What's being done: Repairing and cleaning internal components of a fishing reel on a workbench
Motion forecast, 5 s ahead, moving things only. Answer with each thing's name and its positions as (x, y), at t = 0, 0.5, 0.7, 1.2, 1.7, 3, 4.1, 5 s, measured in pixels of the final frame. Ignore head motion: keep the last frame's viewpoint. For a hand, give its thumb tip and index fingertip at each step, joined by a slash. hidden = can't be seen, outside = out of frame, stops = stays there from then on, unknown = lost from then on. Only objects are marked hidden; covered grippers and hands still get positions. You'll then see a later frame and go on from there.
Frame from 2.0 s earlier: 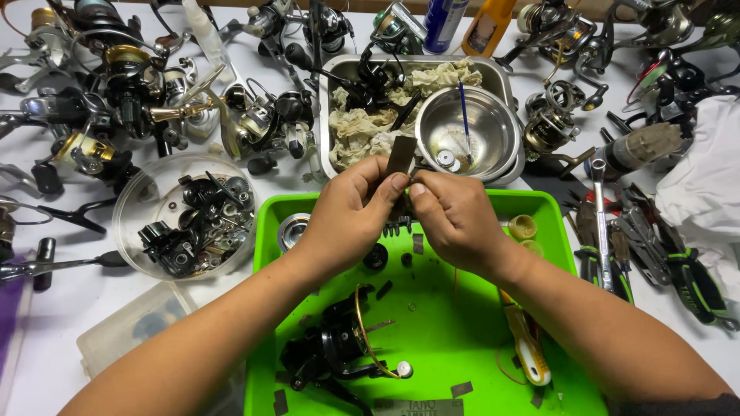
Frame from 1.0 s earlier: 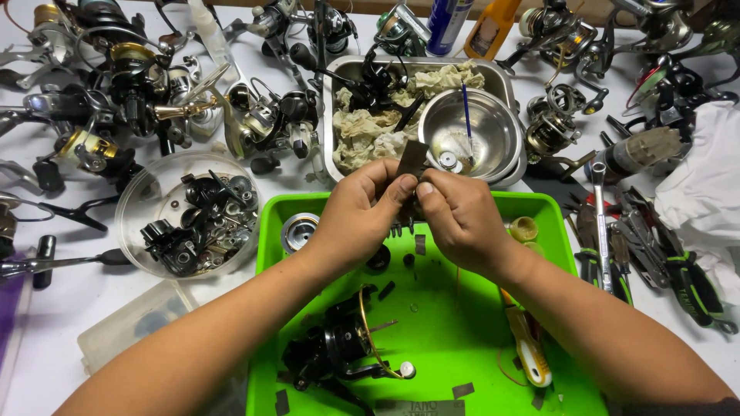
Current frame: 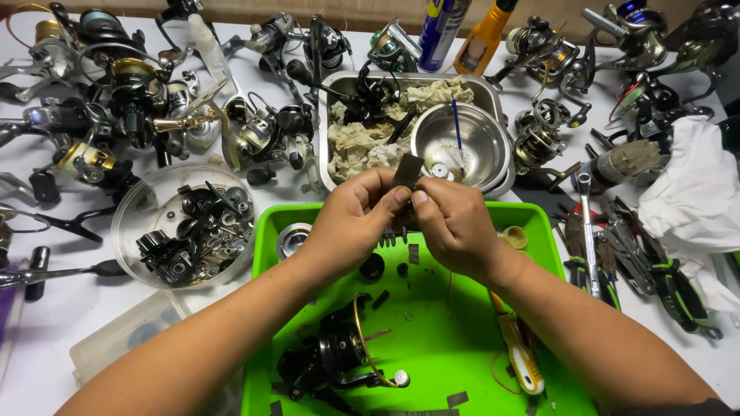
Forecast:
dark sandpaper strip: (407, 172) (403, 170) (403, 171) (403, 168) (407, 171) (398, 164) (401, 174) (366, 137)
left hand: (413, 190)/(421, 188) (409, 187)/(418, 191) (410, 191)/(416, 193) (409, 187)/(417, 193) (410, 188)/(414, 191) (396, 179)/(405, 172) (399, 190)/(404, 180) (368, 157)/(374, 161)
right hand: (422, 191)/(422, 217) (417, 192)/(417, 216) (416, 193)/(415, 219) (415, 191)/(415, 216) (414, 192)/(418, 219) (420, 178)/(418, 211) (414, 177)/(415, 207) (421, 181)/(417, 210)

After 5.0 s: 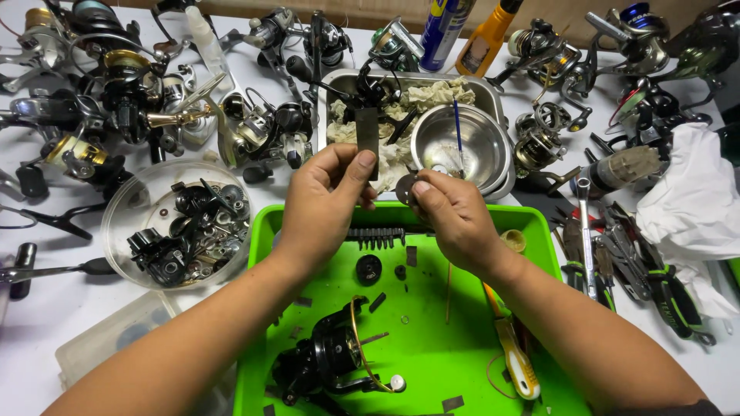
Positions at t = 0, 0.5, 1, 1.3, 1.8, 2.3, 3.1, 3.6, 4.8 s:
dark sandpaper strip: (367, 136) (379, 145) (390, 156) (388, 149) (403, 169) (424, 199) (417, 271) (412, 321) (412, 321)
round metal washer disc: (408, 190) (410, 177) (410, 179) (414, 166) (463, 219) (461, 232) (525, 257) (471, 171) (418, 123)
thin blue paintbrush: (458, 133) (458, 133) (458, 133) (458, 133) (458, 133) (458, 133) (458, 133) (458, 133) (503, 123)
left hand: (368, 156)/(374, 161) (379, 163)/(381, 161) (391, 167)/(393, 166) (386, 167)/(389, 162) (400, 192)/(407, 174) (418, 213)/(421, 205) (439, 331)/(453, 316) (465, 176)/(478, 149) (414, 134)/(426, 102)
right hand: (422, 182)/(417, 211) (416, 177)/(404, 202) (416, 175)/(403, 206) (418, 165)/(412, 179) (489, 224)/(469, 206) (465, 232)/(466, 206) (525, 269)/(529, 257) (487, 171)/(489, 173) (503, 123)/(497, 117)

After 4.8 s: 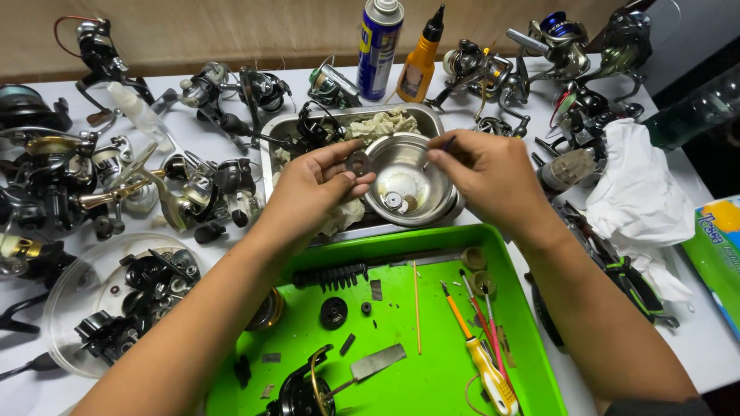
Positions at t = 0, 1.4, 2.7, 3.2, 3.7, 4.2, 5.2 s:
round metal washer disc: (357, 163) (377, 171) (375, 170) (375, 169) (373, 170) (375, 170) (365, 165)
thin blue paintbrush: (434, 157) (425, 164) (455, 159) (435, 183) (440, 168) (417, 174) (440, 155)
left hand: (354, 175)/(362, 141) (374, 188)/(381, 151) (373, 178)/(381, 162) (373, 183)/(374, 155) (372, 185)/(372, 152) (374, 188)/(373, 153) (359, 177)/(367, 146)
right hand: (434, 156)/(427, 151) (412, 160)/(407, 159) (443, 154)/(437, 151) (429, 192)/(428, 184) (425, 168)/(422, 160) (408, 170)/(405, 166) (433, 148)/(427, 141)

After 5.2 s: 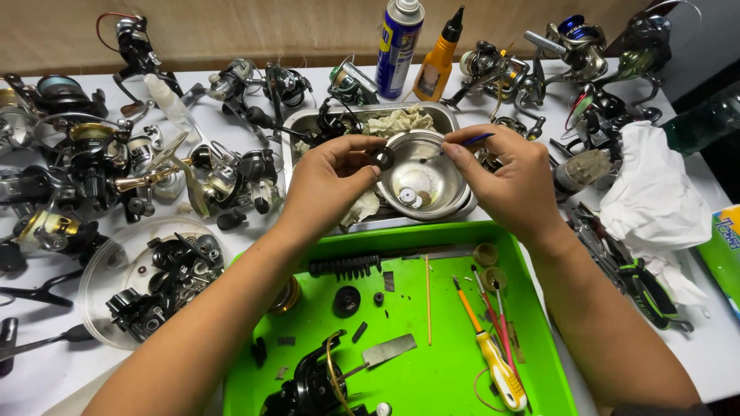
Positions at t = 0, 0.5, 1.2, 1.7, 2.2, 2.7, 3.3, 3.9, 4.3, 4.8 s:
round metal washer disc: (383, 158) (356, 118) (308, 157) (317, 170) (334, 172) (343, 169) (342, 171) (348, 185) (357, 187) (354, 181)
thin blue paintbrush: (458, 147) (397, 162) stops
crumpled white tissue: (363, 207) (363, 207) (336, 215) (361, 203) (342, 209) (351, 202) (357, 201) (346, 222) (348, 217) (349, 211)
left hand: (377, 170)/(385, 140) (348, 119)/(353, 105) (302, 163)/(300, 153) (309, 176)/(318, 159) (341, 190)/(327, 148) (347, 191)/(330, 146) (338, 185)/(329, 156) (343, 199)/(340, 159) (369, 203)/(350, 161) (350, 188)/(348, 175)
right hand: (450, 142)/(445, 135) (448, 153)/(449, 127) (346, 206)/(351, 193) (378, 159)/(378, 148) (377, 170)/(367, 154) (369, 171)/(369, 166) (362, 173)/(365, 159) (361, 182)/(358, 180) (363, 181)/(355, 178) (372, 176)/(370, 164)

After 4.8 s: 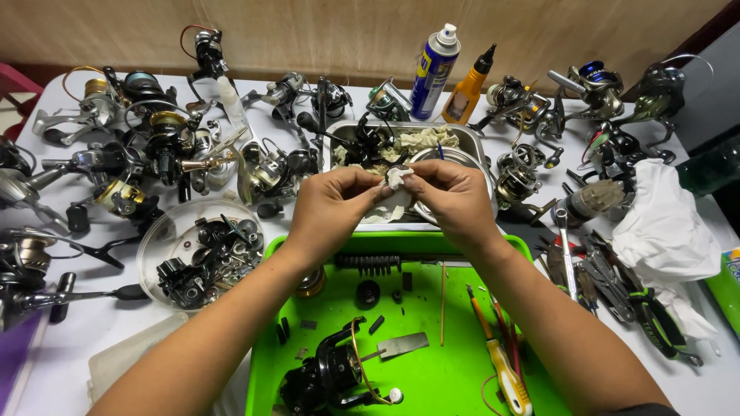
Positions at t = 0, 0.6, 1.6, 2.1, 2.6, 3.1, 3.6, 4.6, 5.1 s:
crumpled white tissue: (394, 194) (393, 208) (385, 212) (387, 210) (384, 204) (381, 202) (385, 210) (385, 208) (388, 215)
left hand: (387, 185)/(387, 174) (386, 191)/(388, 178) (381, 185)/(383, 180) (382, 187)/(382, 182) (376, 178)/(372, 177) (374, 176)/(372, 178) (382, 180)/(383, 173) (377, 180)/(376, 177) (381, 188)/(381, 185)
right hand: (405, 179)/(405, 169) (402, 177)/(393, 185) (402, 177)/(390, 177) (402, 176)/(391, 176) (399, 176)/(393, 168) (399, 181)/(397, 171) (392, 189)/(392, 158) (401, 179)/(395, 170) (397, 178)/(387, 175)

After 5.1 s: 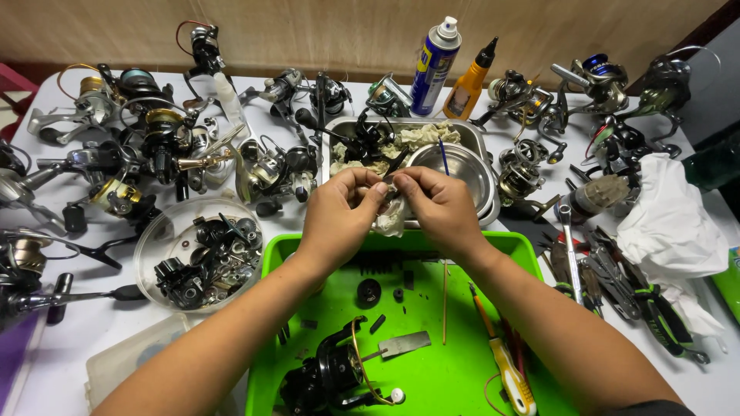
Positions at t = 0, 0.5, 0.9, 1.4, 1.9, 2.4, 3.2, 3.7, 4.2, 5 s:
round metal washer disc: (390, 184) (387, 184) (385, 181) (389, 182) (395, 174) (400, 173) (389, 175) stops
left hand: (383, 186)/(383, 182) (378, 190)/(381, 180) (375, 187)/(376, 177) (382, 191)/(379, 180) (398, 194)/(403, 182) (380, 193)/(387, 175) (376, 181)/(387, 165) (381, 186)/(386, 174) (386, 190)/(384, 175) (392, 185)/(391, 171)
right hand: (398, 175)/(389, 172) (396, 177)/(384, 167) (391, 184)/(387, 166) (401, 172)/(391, 164) (405, 176)/(406, 155) (410, 168)/(400, 156) (405, 171)/(394, 163) (401, 171)/(392, 165) (399, 172)/(393, 157) (395, 180)/(395, 171)

